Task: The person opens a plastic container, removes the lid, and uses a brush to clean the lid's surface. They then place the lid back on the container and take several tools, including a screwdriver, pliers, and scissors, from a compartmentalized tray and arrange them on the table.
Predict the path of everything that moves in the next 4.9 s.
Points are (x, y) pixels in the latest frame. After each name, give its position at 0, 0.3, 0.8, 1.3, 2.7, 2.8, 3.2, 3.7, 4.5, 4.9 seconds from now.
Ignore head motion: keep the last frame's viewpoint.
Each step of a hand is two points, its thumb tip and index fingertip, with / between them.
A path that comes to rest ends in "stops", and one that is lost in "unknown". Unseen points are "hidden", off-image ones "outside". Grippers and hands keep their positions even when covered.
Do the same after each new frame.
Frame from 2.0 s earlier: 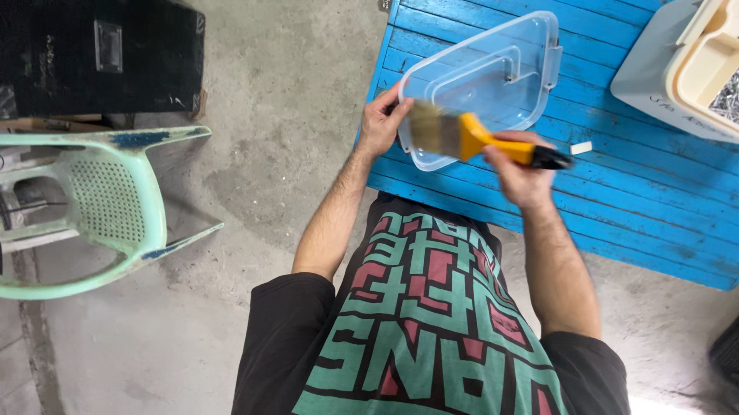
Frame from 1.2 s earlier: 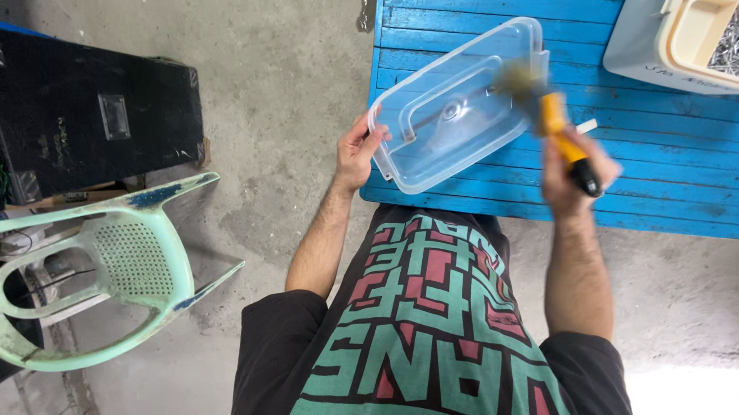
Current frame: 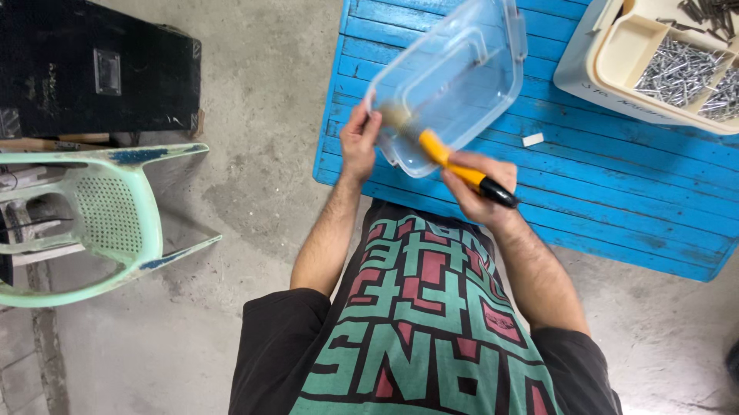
clear plastic lid: (445, 83) (452, 79) (437, 60) (425, 69) (423, 87) (416, 85) (434, 101) (434, 100) (408, 63) (428, 63)
yellow and black paintbrush: (442, 153) (485, 135) (478, 131) (513, 126) (397, 150) (461, 120) (386, 145) (389, 138) (479, 124) (425, 153)
left hand: (379, 113)/(375, 91) (375, 107)/(374, 85) (357, 93)/(356, 68) (331, 78)/(341, 57) (333, 87)/(342, 69) (322, 85)/(332, 66) (353, 93)/(360, 75) (349, 86)/(359, 71) (315, 70)/(325, 48) (323, 67)/(332, 45)
right hand: (453, 173)/(463, 159) (496, 148)/(503, 134) (474, 152)/(480, 149) (506, 141)/(519, 135) (408, 168)/(416, 160) (456, 141)/(470, 135) (398, 162)/(402, 156) (403, 158)/(399, 154) (466, 141)/(478, 134) (426, 168)/(438, 157)

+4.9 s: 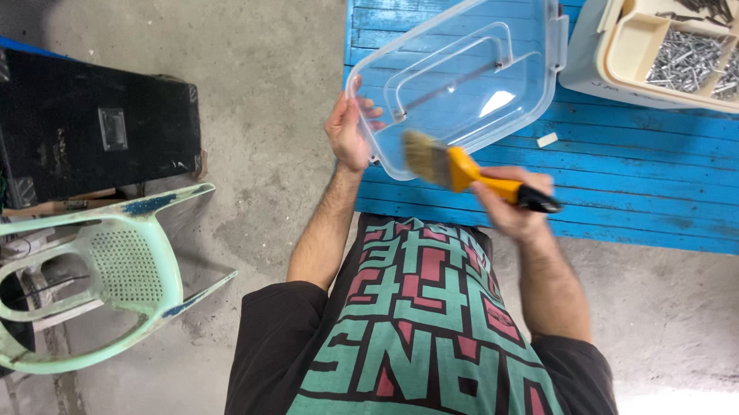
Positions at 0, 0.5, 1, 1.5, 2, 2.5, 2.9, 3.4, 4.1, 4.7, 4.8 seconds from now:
clear plastic lid: (454, 83) (485, 112) (479, 107) (460, 99) (457, 99) (457, 102) (469, 101) (476, 109) (452, 106) (474, 92) (469, 99)
yellow and black paintbrush: (468, 171) (472, 144) (462, 160) (511, 152) (484, 159) (440, 177) (446, 162) (471, 144) (489, 154) (451, 178) (465, 170)
left hand: (353, 102)/(358, 79) (382, 101)/(403, 104) (380, 98)/(403, 105) (364, 101)/(384, 99) (353, 110)/(376, 107) (355, 110)/(378, 108) (384, 112)/(399, 108) (392, 114)/(405, 111) (362, 107)/(382, 105) (362, 96)/(391, 100) (365, 95)/(392, 101)
right hand: (471, 184)/(482, 172) (491, 156)/(497, 142) (473, 169)/(475, 156) (515, 161)/(522, 153) (488, 174)/(499, 164) (444, 199)/(455, 186) (452, 184)/(462, 175) (469, 173)/(478, 160) (479, 170)/(489, 160) (461, 184)/(467, 172) (471, 176)/(477, 162)

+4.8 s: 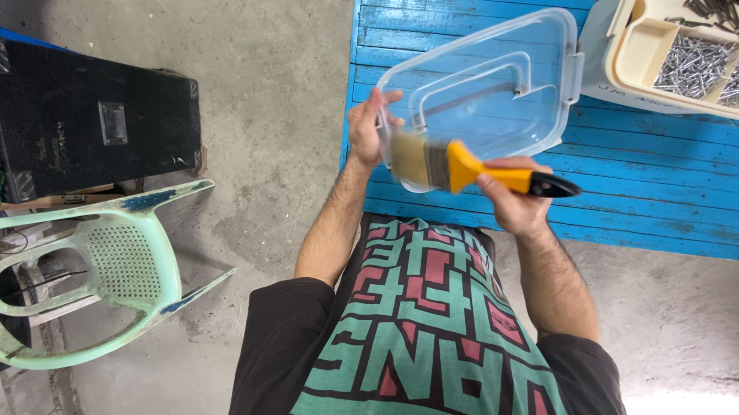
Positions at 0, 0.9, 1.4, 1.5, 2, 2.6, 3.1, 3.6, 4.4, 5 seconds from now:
clear plastic lid: (477, 99) (457, 85) (457, 85) (463, 85) (459, 94) (459, 117) (445, 108) (467, 104) (470, 102) (450, 98)
yellow and black paintbrush: (472, 171) (537, 135) (564, 130) (532, 133) (574, 108) (557, 110) (606, 122) (442, 184) (477, 175) (497, 156)
left hand: (372, 93)/(399, 99) (357, 104)/(380, 98) (350, 105)/(379, 102) (356, 103)/(384, 100) (362, 110)/(386, 108) (374, 120)/(391, 119) (354, 106)/(374, 108) (365, 101)/(387, 104) (371, 95)/(393, 99) (349, 106)/(373, 117)
right hand: (478, 176)/(485, 163) (530, 153)/(541, 147) (545, 147)/(562, 141) (517, 153)/(534, 148) (554, 126)/(572, 117) (544, 129)/(560, 121) (593, 139)/(610, 132) (446, 201)/(454, 188) (482, 183)/(488, 171) (502, 171)/(511, 170)

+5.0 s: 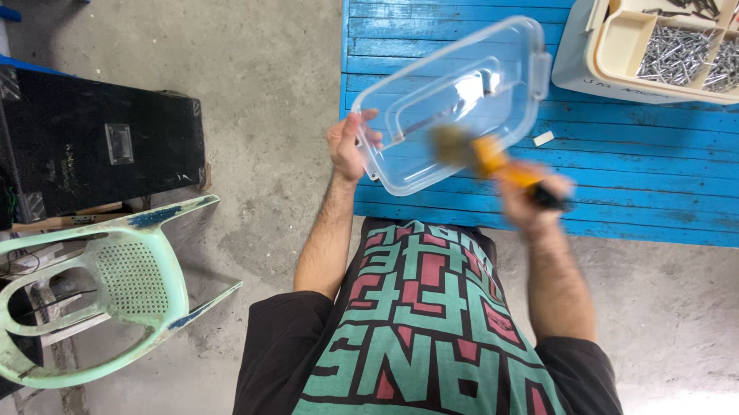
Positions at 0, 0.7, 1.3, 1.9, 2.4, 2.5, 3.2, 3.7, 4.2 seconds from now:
clear plastic lid: (447, 106) (462, 110) (467, 123) (465, 120) (457, 118) (464, 117) (476, 96) (463, 108) (451, 99)
yellow and black paintbrush: (494, 160) (565, 123) (567, 115) (536, 109) (556, 99) (528, 106) (469, 173) (516, 144) (463, 174)
left hand: (350, 117)/(373, 126) (369, 121)/(391, 118) (382, 126)/(401, 126) (383, 123)/(400, 123) (376, 120)/(393, 120) (384, 119)/(398, 118) (373, 101)/(399, 106) (375, 107)/(395, 109) (356, 113)/(379, 113)
right hand: (499, 174)/(508, 173) (550, 138)/(563, 132) (546, 132)/(558, 124) (526, 125)/(539, 116) (545, 110)/(561, 101) (517, 127)/(532, 116) (480, 176)/(483, 164) (519, 156)/(526, 149) (467, 189)/(476, 182)

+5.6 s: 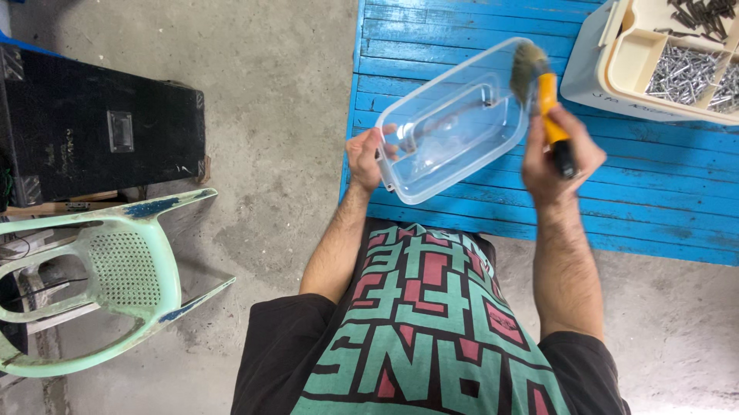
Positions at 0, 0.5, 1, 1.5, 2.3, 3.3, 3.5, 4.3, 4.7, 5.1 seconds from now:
clear plastic lid: (456, 121) (468, 119) (470, 106) (454, 106) (441, 111) (461, 126) (444, 129) (450, 104) (458, 107) (446, 108)
yellow and black paintbrush: (547, 101) (459, 152) (454, 180) (469, 179) (544, 122) (451, 158) (548, 106) (451, 185) (459, 184) (508, 156)
left hand: (374, 131)/(392, 130) (376, 119)/(396, 137) (366, 111)/(393, 115) (354, 114)/(382, 119) (348, 122)/(375, 123) (369, 124)/(391, 127) (355, 131)/(378, 133) (351, 115)/(377, 117) (351, 116)/(380, 119) (347, 128)/(373, 126)
right hand: (535, 114)/(551, 104) (471, 164)/(480, 151) (472, 191)/(475, 177) (476, 188)/(480, 177) (537, 135)/(550, 130) (462, 171)/(470, 158) (540, 115)/(554, 108) (464, 192)/(468, 179) (468, 193)/(474, 179) (496, 172)/(509, 166)

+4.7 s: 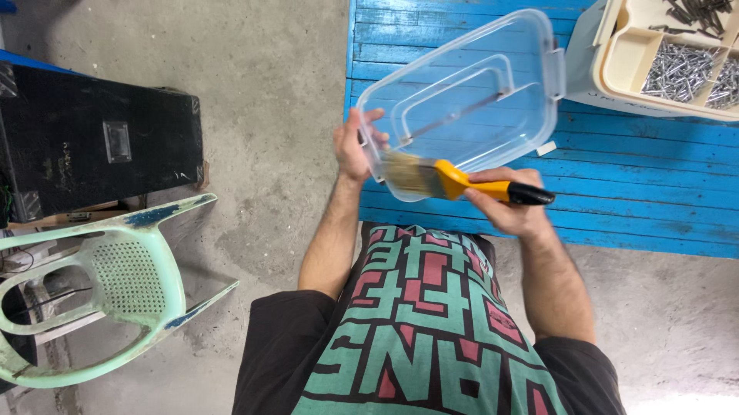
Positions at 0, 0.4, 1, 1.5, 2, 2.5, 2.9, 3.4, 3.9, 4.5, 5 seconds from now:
clear plastic lid: (458, 104) (446, 105) (451, 117) (453, 127) (468, 132) (463, 114) (452, 116) (448, 138) (438, 142) (435, 141) (437, 150)
yellow and black paintbrush: (460, 182) (510, 153) (509, 133) (559, 108) (491, 136) (472, 164) (524, 140) (445, 183) (461, 160) (524, 129) (497, 131)
left hand: (350, 114)/(379, 117) (346, 126)/(373, 124) (361, 130)/(383, 129) (373, 134)/(392, 134) (382, 132)/(400, 136) (371, 116)/(394, 118) (366, 121)/(386, 121) (364, 123)/(383, 130) (376, 125)/(386, 133) (380, 135)/(388, 136) (381, 138)/(387, 137)
right hand: (469, 191)/(474, 177) (497, 170)/(510, 163) (501, 155)/(513, 148) (550, 118)/(567, 110) (495, 152)/(505, 141) (486, 176)/(492, 160) (525, 154)/(533, 144) (454, 200)/(458, 188) (459, 174)/(465, 171) (525, 131)/(535, 128) (502, 147)/(511, 139)

